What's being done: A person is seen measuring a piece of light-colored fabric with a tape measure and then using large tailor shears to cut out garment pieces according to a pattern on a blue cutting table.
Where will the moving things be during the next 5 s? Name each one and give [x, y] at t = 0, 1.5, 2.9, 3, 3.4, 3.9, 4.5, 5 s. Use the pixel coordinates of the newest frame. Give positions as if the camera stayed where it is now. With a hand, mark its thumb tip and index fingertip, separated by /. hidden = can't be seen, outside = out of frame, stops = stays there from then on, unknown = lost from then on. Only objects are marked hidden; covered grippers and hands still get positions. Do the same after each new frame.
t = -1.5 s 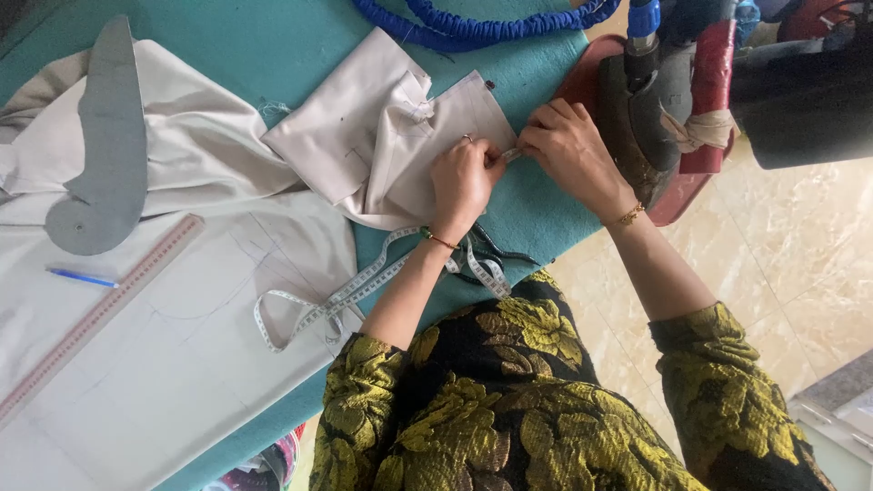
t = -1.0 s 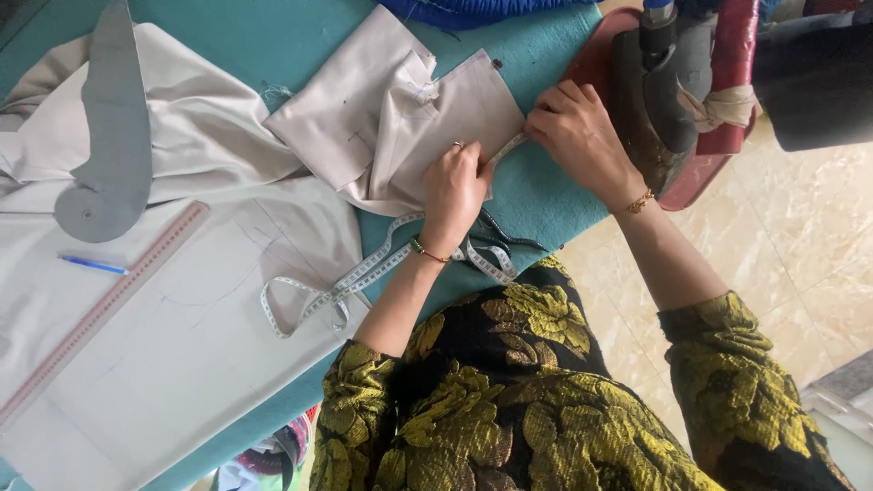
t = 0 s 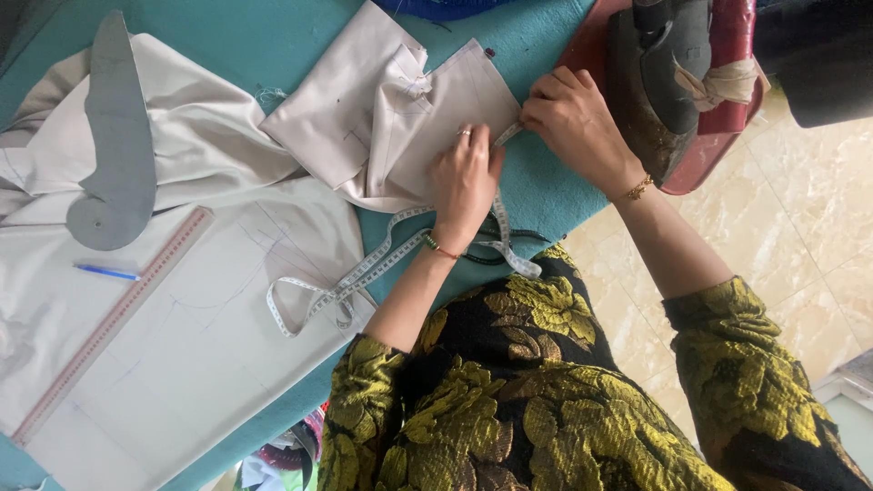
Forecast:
white tape measure: [379, 263] [379, 266] [385, 284] [382, 291] [394, 290] [401, 289] [411, 281] [416, 269]
left hand: [499, 145]/[486, 141] [495, 137]/[491, 140] [495, 144]/[491, 148] [494, 148]/[494, 148] [500, 142]/[498, 148] [483, 169]/[488, 175] [482, 178]/[495, 183] [475, 186]/[483, 178]
right hand: [520, 120]/[529, 122] [525, 118]/[525, 118] [503, 128]/[522, 135] [502, 130]/[520, 136] [508, 121]/[526, 131] [529, 92]/[540, 112] [526, 90]/[539, 107] [522, 87]/[540, 104]

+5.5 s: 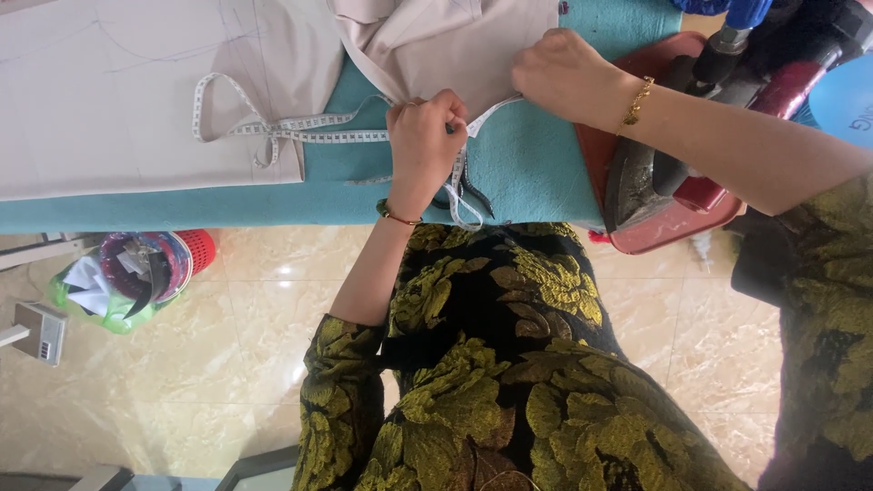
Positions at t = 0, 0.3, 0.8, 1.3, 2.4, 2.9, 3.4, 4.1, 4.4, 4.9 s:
white tape measure: [341, 135] [341, 137] [285, 139] hidden outside outside stops
large black tailor shears: [471, 194] [471, 194] [471, 194] [471, 194] [471, 194] [452, 165] [372, 229] [250, 293] [259, 319] [280, 280]
left hand: [451, 124]/[462, 119] [449, 122]/[460, 119] [392, 155]/[393, 146] [210, 213]/[201, 205] [175, 176]/[151, 154] [195, 184]/[184, 153] [205, 210]/[215, 176] [229, 214]/[244, 177] [227, 208]/[241, 173] [233, 207]/[238, 176]
right hand: [542, 71]/[549, 92] [554, 70]/[554, 96] [467, 4]/[467, 8] unknown

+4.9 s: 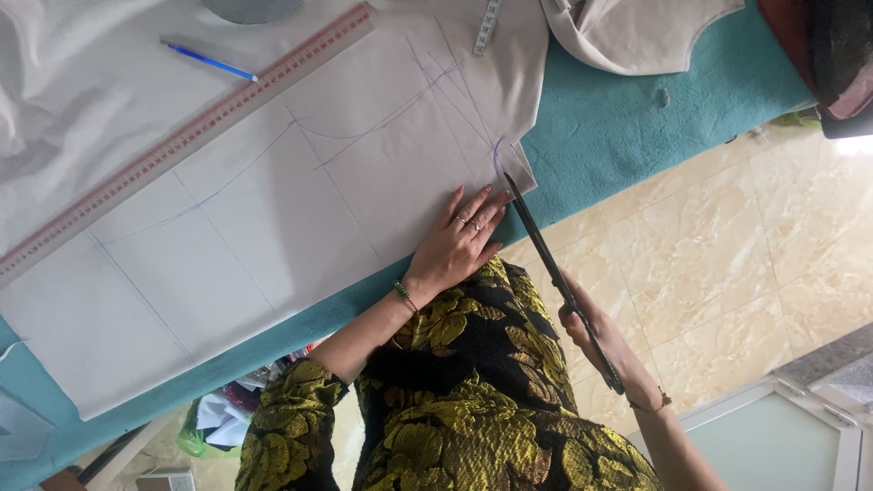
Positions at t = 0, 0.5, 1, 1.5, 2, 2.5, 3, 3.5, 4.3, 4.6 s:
large black tailor shears: [565, 291] [564, 286] [564, 286] [561, 284] [554, 279] [546, 273] [535, 274] [527, 268] [505, 264] [499, 265]
left hand: [505, 241]/[507, 207] [505, 240]/[508, 205] [505, 239]/[507, 203] [503, 238]/[507, 203] [505, 239]/[509, 202] [502, 237]/[506, 201] [499, 235]/[500, 194] [498, 237]/[500, 196] [484, 231]/[490, 194] [482, 230]/[487, 194]
right hand: [567, 315]/[558, 271] [558, 309]/[553, 262] [576, 299]/[565, 264] [561, 302]/[549, 280] [555, 299]/[544, 307] [539, 293]/[533, 295] [534, 289]/[521, 308] [517, 282]/[514, 296] [500, 276]/[483, 297] [497, 274]/[476, 295]

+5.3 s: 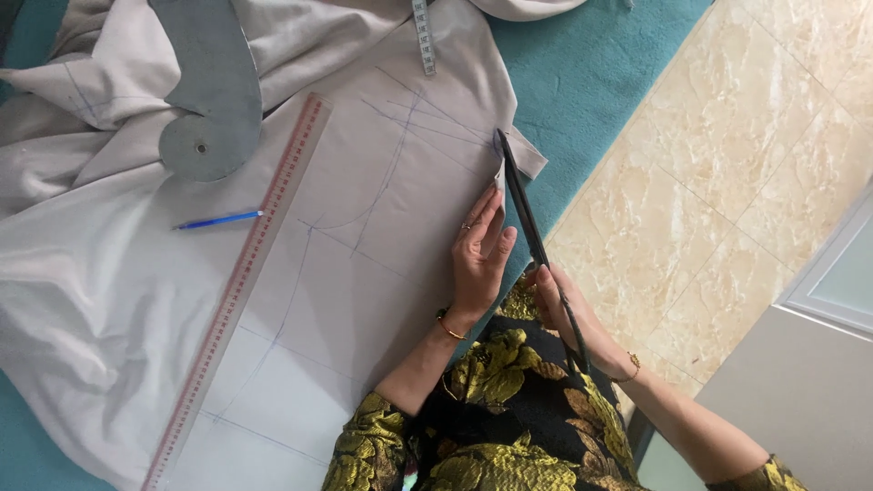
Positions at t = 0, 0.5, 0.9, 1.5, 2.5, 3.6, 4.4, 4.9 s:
large black tailor shears: [540, 256] [534, 258] [526, 253] [550, 250] [591, 151] [573, 142] [551, 137] [541, 129]
left hand: [510, 228]/[496, 193] [507, 226]/[493, 191] [508, 226]/[494, 192] [518, 230]/[503, 194] [500, 176]/[442, 151] stops
right hand: [541, 266]/[524, 290] [540, 265]/[515, 291] [530, 261]/[504, 284] [557, 257]/[530, 284] [606, 167]/[597, 178] [589, 154]/[591, 171] [560, 140]/[566, 169] [550, 132]/[560, 164]

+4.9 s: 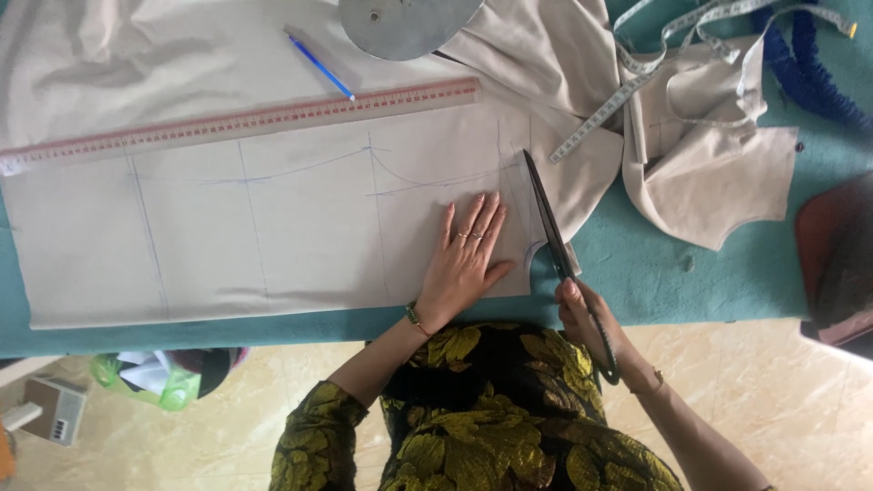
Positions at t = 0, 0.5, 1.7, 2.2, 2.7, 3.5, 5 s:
large black tailor shears: [567, 270] [660, 198] [624, 119] [625, 121] [614, 124] [627, 128] [589, 161]
left hand: [518, 266]/[506, 206] [560, 260]/[548, 198] [568, 255]/[546, 185] [567, 253]/[548, 183] [565, 253]/[550, 186] stops
right hand: [571, 279]/[552, 302] [687, 212]/[657, 200] [656, 135]/[610, 122] [659, 105]/[619, 117] [646, 141]/[598, 129] [657, 145]/[630, 120] [596, 186]/[613, 176]

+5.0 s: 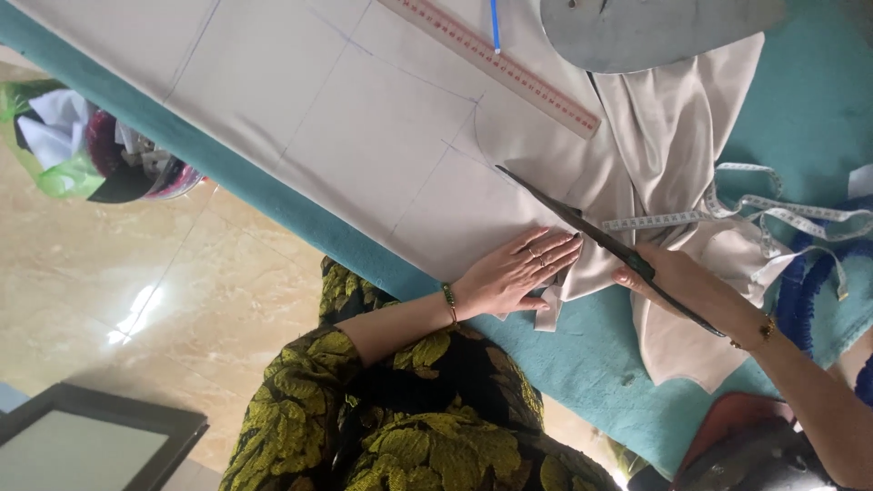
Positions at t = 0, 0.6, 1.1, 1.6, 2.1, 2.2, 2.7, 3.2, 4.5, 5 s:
large black tailor shears: [621, 251] [605, 263] [584, 266] [562, 267] [536, 269] [529, 261] [505, 266] [482, 249] [530, 223] [584, 181]
long clear ruler with red markings: [488, 60] [488, 60] [488, 60] [488, 60] [488, 60] [488, 60] [488, 60] [488, 60] outside outside
blue ballpoint pen: [495, 25] [495, 25] [495, 25] [495, 25] [495, 25] [495, 25] [495, 25] [495, 25] [508, 7] outside
left hand: [551, 311]/[580, 251] [546, 309]/[578, 253] [540, 312]/[573, 258] [529, 322]/[559, 273] [470, 330]/[520, 271] [460, 317]/[509, 259] [437, 283]/[488, 234] [437, 281]/[481, 236] [420, 67]/outside [482, 201]/[481, 130]
right hand: [614, 273]/[626, 275] [595, 287]/[609, 293] [571, 283]/[585, 297] [556, 281]/[561, 289] [518, 283]/[531, 296] [513, 274]/[528, 292] [493, 278]/[503, 298] [473, 247]/[466, 287] [532, 248]/[508, 232] [616, 212]/[582, 195]

